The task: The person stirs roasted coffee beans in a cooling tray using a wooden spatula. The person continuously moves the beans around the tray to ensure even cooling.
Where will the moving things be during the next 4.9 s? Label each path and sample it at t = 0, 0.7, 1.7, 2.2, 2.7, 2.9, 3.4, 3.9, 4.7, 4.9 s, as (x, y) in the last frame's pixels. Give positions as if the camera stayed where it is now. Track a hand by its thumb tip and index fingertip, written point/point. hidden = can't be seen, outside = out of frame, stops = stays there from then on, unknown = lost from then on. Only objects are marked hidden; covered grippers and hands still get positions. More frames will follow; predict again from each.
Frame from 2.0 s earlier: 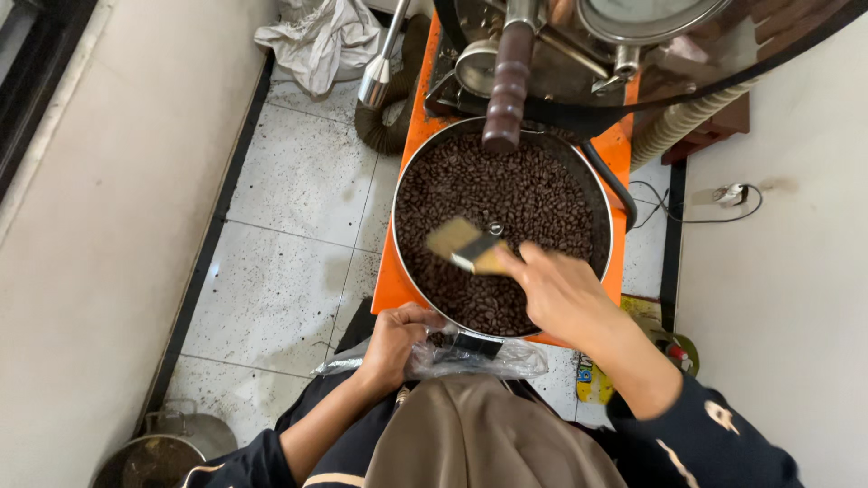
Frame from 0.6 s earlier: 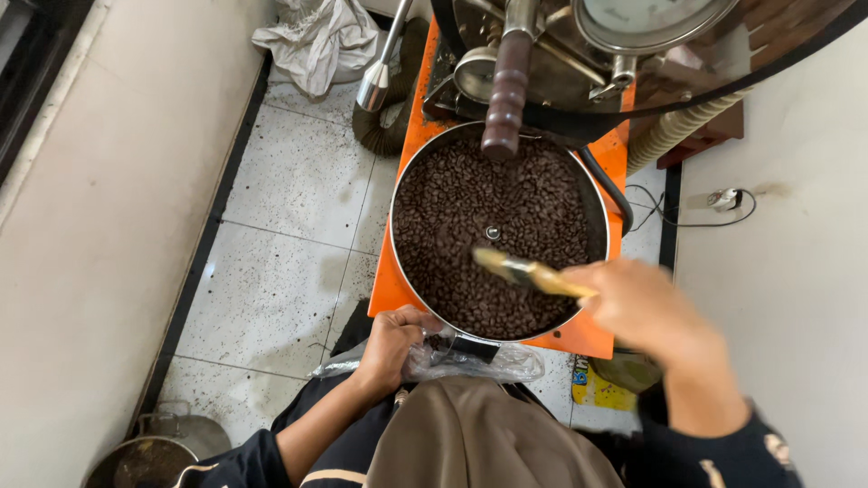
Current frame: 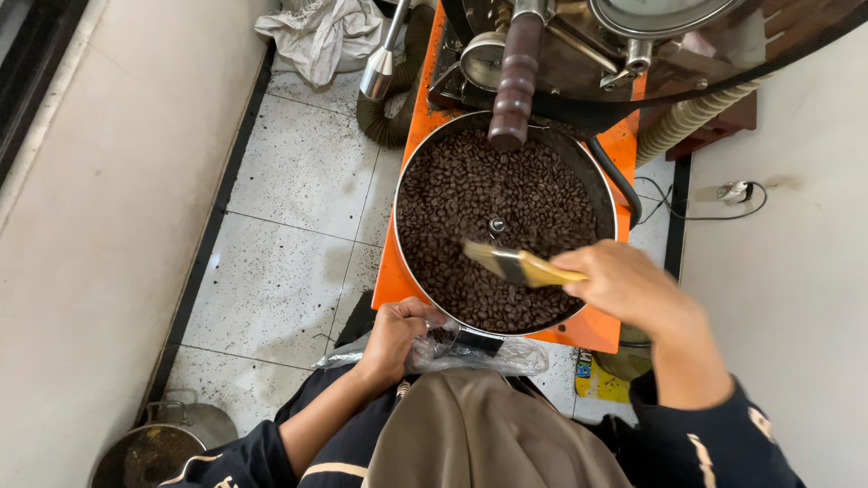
wooden-handled brush: (523, 268) (495, 250) (549, 268) (525, 275) (517, 280) (539, 284) (495, 242) (559, 212) (547, 280) (512, 292)
right hand: (565, 286)/(549, 282) (550, 273)/(528, 255) (616, 288)/(589, 274) (576, 300)/(554, 296) (564, 303)/(542, 290) (589, 301)/(573, 299) (563, 270)/(516, 245) (599, 240)/(578, 233) (618, 302)/(589, 317) (558, 314)/(538, 298)

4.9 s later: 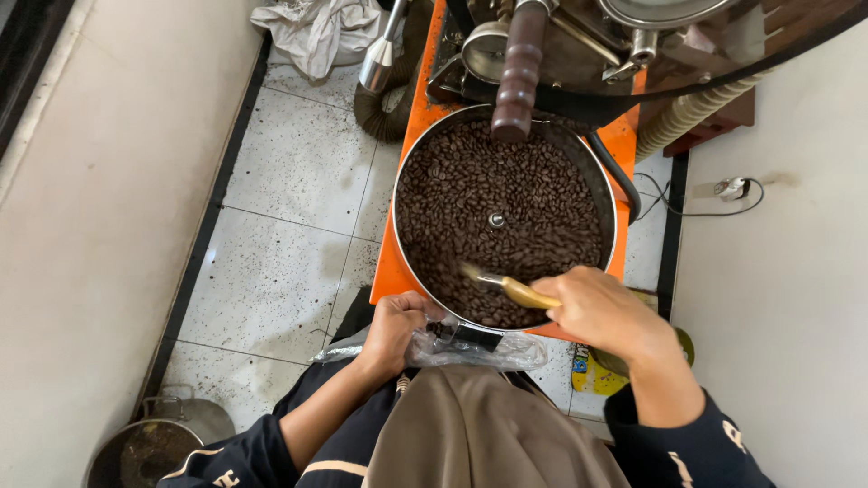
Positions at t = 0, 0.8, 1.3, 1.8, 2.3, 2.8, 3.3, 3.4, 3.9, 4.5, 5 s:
wooden-handled brush: (513, 287) (543, 276) (511, 293) (526, 285) (462, 255) (567, 217) (524, 285) (536, 268) (525, 273) (503, 278) (522, 278)
right hand: (559, 309)/(538, 294) (597, 301)/(570, 293) (562, 312)/(540, 299) (583, 302)/(550, 292) (516, 286)/(480, 257) (631, 244)/(601, 226) (584, 297)/(559, 294) (598, 288)/(569, 286) (588, 289)/(564, 289) (566, 300)/(523, 281) (588, 294)/(555, 282)

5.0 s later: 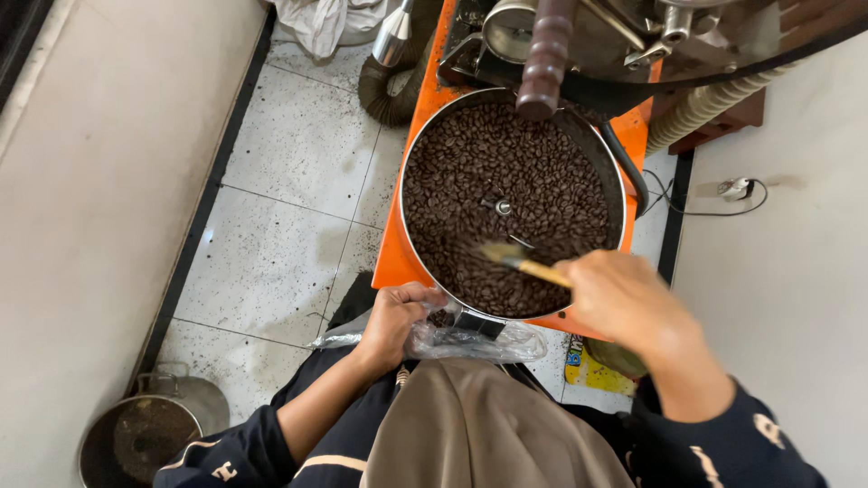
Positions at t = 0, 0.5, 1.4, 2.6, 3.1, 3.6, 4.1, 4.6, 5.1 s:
wooden-handled brush: (529, 267) (545, 279) (550, 175) (555, 274) (509, 236) (545, 175) (568, 238) (554, 282) (539, 280)
right hand: (596, 285)/(562, 273) (606, 274)/(587, 282) (600, 210)/(572, 184) (642, 306)/(605, 310) (581, 262)/(543, 237) (595, 205)/(567, 168) (620, 270)/(606, 267) (634, 312)/(593, 315) (596, 298)/(572, 291)

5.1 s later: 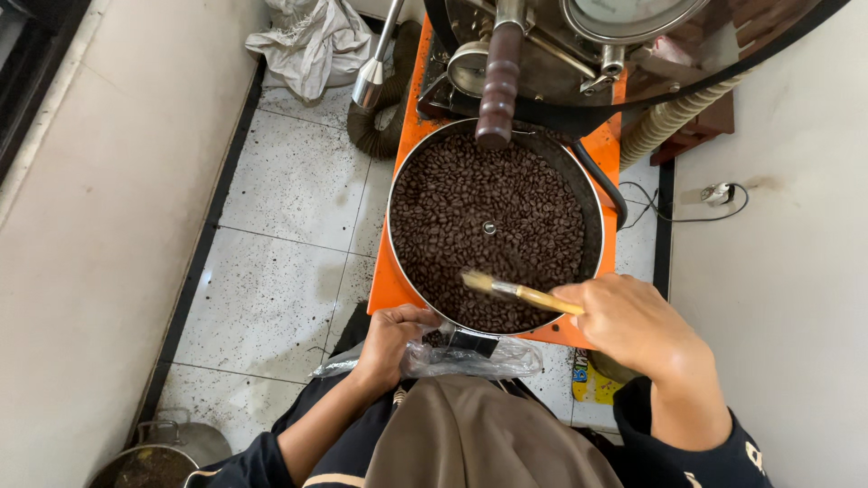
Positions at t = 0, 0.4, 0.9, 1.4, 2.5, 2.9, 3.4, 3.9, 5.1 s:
wooden-handled brush: (523, 293) (489, 273) (475, 265) (468, 206) (561, 263) (517, 286) (493, 283) (455, 223) (540, 247)
right hand: (578, 306)/(557, 302) (537, 306)/(517, 291) (526, 298)/(499, 269) (514, 242)/(497, 222) (623, 281)/(593, 269) (555, 299)/(540, 293) (544, 292)/(520, 280) (507, 259)/(493, 252) (602, 269)/(580, 266)

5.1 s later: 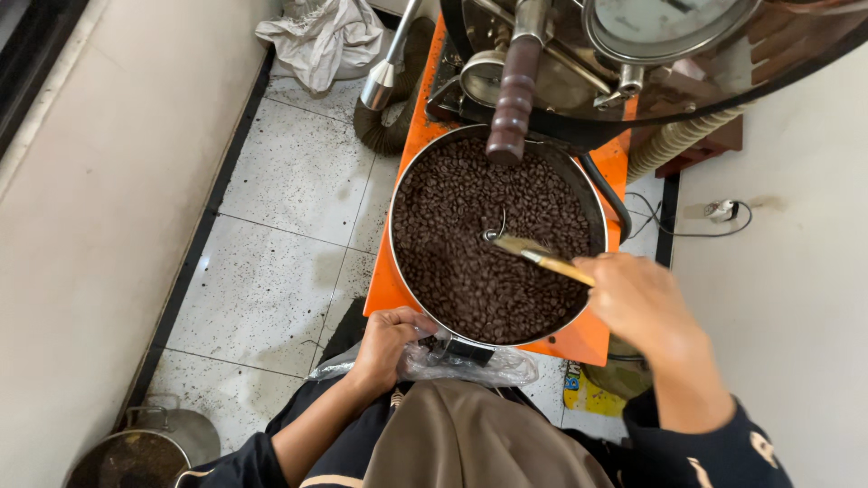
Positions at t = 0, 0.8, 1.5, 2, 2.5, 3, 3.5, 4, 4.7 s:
wooden-handled brush: (545, 259) (541, 294) (505, 304) (482, 294) (525, 308) (492, 257) (502, 194) (481, 270) (548, 243)
right hand: (607, 286)/(584, 281) (596, 314)/(583, 321) (559, 313)/(535, 303) (530, 301)/(509, 290) (603, 318)/(593, 320) (549, 285)/(525, 264) (550, 237)/(523, 222) (529, 291)/(509, 256) (603, 273)/(587, 262)

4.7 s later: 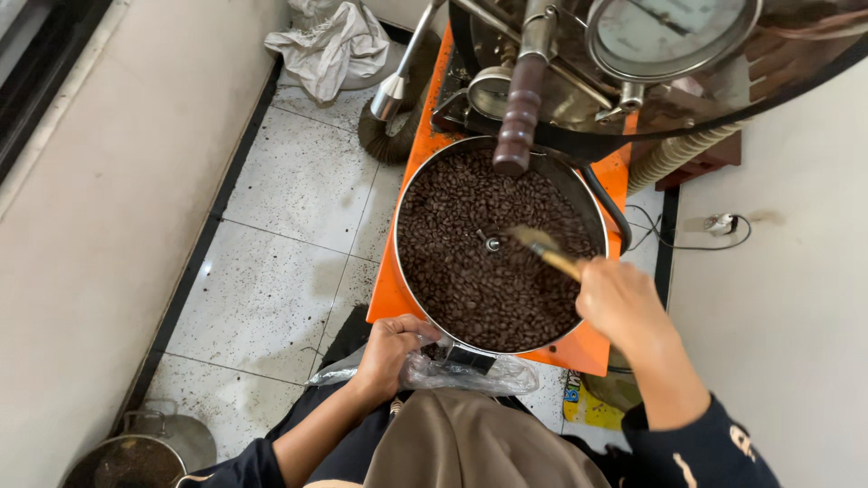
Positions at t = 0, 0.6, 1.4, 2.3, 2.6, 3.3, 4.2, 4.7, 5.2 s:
wooden-handled brush: (548, 253) (522, 307) (528, 310) (474, 264) (507, 301) (554, 217) (513, 299) (502, 301) (469, 286)
right hand: (602, 284)/(586, 273) (571, 329)/(558, 331) (585, 325)/(564, 325) (518, 299)/(502, 278) (563, 312)/(534, 303) (597, 241)/(569, 220) (550, 323)/(533, 316) (546, 332)/(530, 321) (516, 319)/(497, 304)

